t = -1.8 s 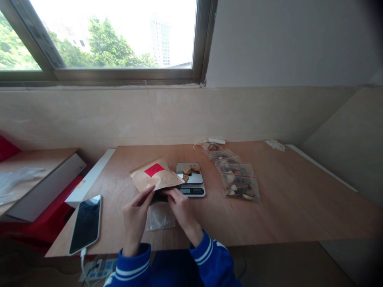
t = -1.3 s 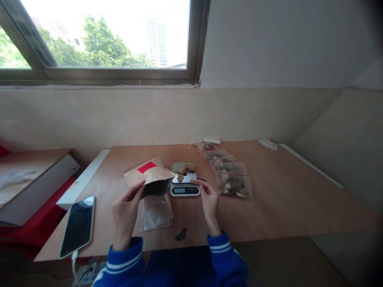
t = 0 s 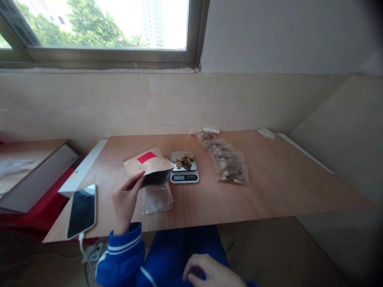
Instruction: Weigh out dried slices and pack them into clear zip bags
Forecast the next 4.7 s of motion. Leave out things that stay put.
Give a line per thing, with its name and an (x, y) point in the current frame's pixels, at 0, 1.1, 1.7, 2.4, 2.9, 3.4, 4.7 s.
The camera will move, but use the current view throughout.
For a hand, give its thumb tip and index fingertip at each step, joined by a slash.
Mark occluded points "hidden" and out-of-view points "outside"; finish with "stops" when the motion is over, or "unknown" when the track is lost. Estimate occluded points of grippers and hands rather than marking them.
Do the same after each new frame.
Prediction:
left hand: (144, 179)/(142, 173) (142, 179)/(141, 174) (141, 180)/(139, 174) (142, 180)/(140, 175) (145, 184)/(142, 178) (143, 183)/(140, 177) (138, 172)/(136, 168)
right hand: (192, 273)/(183, 277) (195, 279)/(185, 260) (193, 167)/(192, 166) (150, 187)/(143, 185) unknown

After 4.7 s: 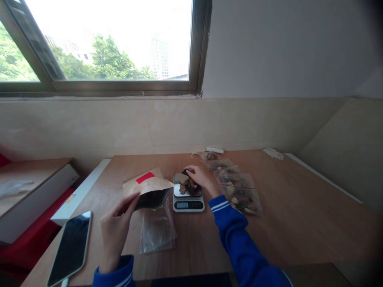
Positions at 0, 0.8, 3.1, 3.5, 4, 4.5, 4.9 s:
brown paper pouch with red label: (147, 187) (146, 186) (147, 184) (146, 181) (145, 179) (135, 171) (135, 171)
broad dried slice, tan with dark back: hidden hidden hidden hidden (170, 215) (204, 219) (223, 222)
left hand: (138, 200)/(136, 194) (135, 202)/(134, 195) (142, 198)/(141, 193) (138, 191)/(137, 187) (136, 176)/(133, 172) (102, 174)/(108, 166) (165, 214)/(164, 210)

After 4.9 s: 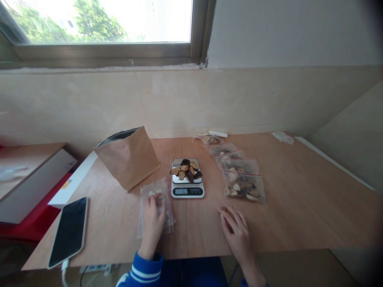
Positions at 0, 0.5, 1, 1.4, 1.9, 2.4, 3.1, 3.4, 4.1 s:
clear zip bag: (156, 207) (156, 203) (150, 203) (156, 187) (156, 191) (158, 201) stops
handful of brown dried slices: hidden (185, 176) (185, 176) (185, 176) (185, 176) (184, 179) (172, 188) hidden hidden
left hand: (162, 202)/(161, 197) (159, 207)/(158, 204) (141, 204)/(142, 203) (146, 186)/(147, 185) (149, 188)/(148, 183) (162, 189)/(163, 184) (157, 190)/(158, 188) unknown
right hand: (223, 218)/(217, 209) (177, 218)/(174, 211) (197, 204)/(193, 205) (191, 173)/(199, 167) (200, 176)/(199, 172) (175, 183)/(177, 171) (168, 191)/(171, 187) (193, 172)/(186, 160) (197, 168)/(191, 160)

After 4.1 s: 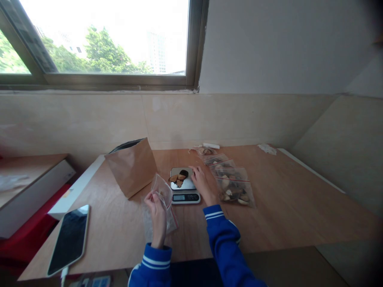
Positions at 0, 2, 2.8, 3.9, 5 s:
bunch of tan and dark dried slices: (178, 179) (180, 177) (175, 182) (179, 177) (169, 196)
right hand: (194, 175)/(188, 168) (183, 174)/(182, 174) (171, 181)/(165, 180) (181, 178)/(179, 179) (179, 183)/(173, 180)

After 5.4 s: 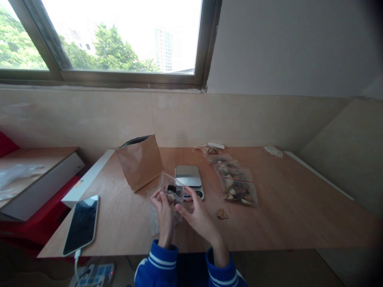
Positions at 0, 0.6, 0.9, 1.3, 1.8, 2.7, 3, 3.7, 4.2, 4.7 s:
clear zip bag: (171, 195) (183, 199) (185, 201) (183, 202) (186, 202) (186, 203) stops
left hand: (161, 193)/(161, 191) (172, 190)/(173, 188) (171, 190)/(173, 195) (169, 190)/(174, 191) (169, 191)/(172, 191) (169, 191)/(171, 193) (169, 191)/(171, 193) (169, 192)/(170, 194) (174, 192)/(176, 194) (174, 193)/(176, 194)
right hand: (178, 203)/(184, 185) (202, 192)/(194, 188) (202, 191)/(194, 190) (199, 195)/(197, 193) (206, 194)/(201, 190) (206, 195)/(203, 194) stops

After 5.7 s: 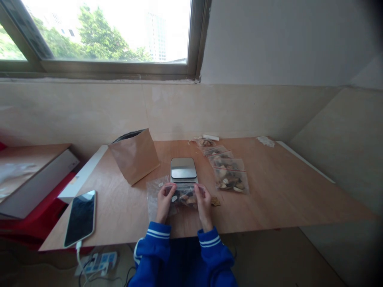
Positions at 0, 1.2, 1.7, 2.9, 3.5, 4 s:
left hand: (175, 187)/(175, 185) (182, 191)/(182, 192) (181, 190)/(182, 190) (177, 187)/(180, 186) (174, 189)/(174, 187) (175, 182)/(178, 184)
right hand: (196, 187)/(194, 185) (188, 190)/(187, 189) (188, 190)/(186, 191) (180, 184)/(181, 187) (180, 185)/(181, 191) (191, 182)/(191, 188)

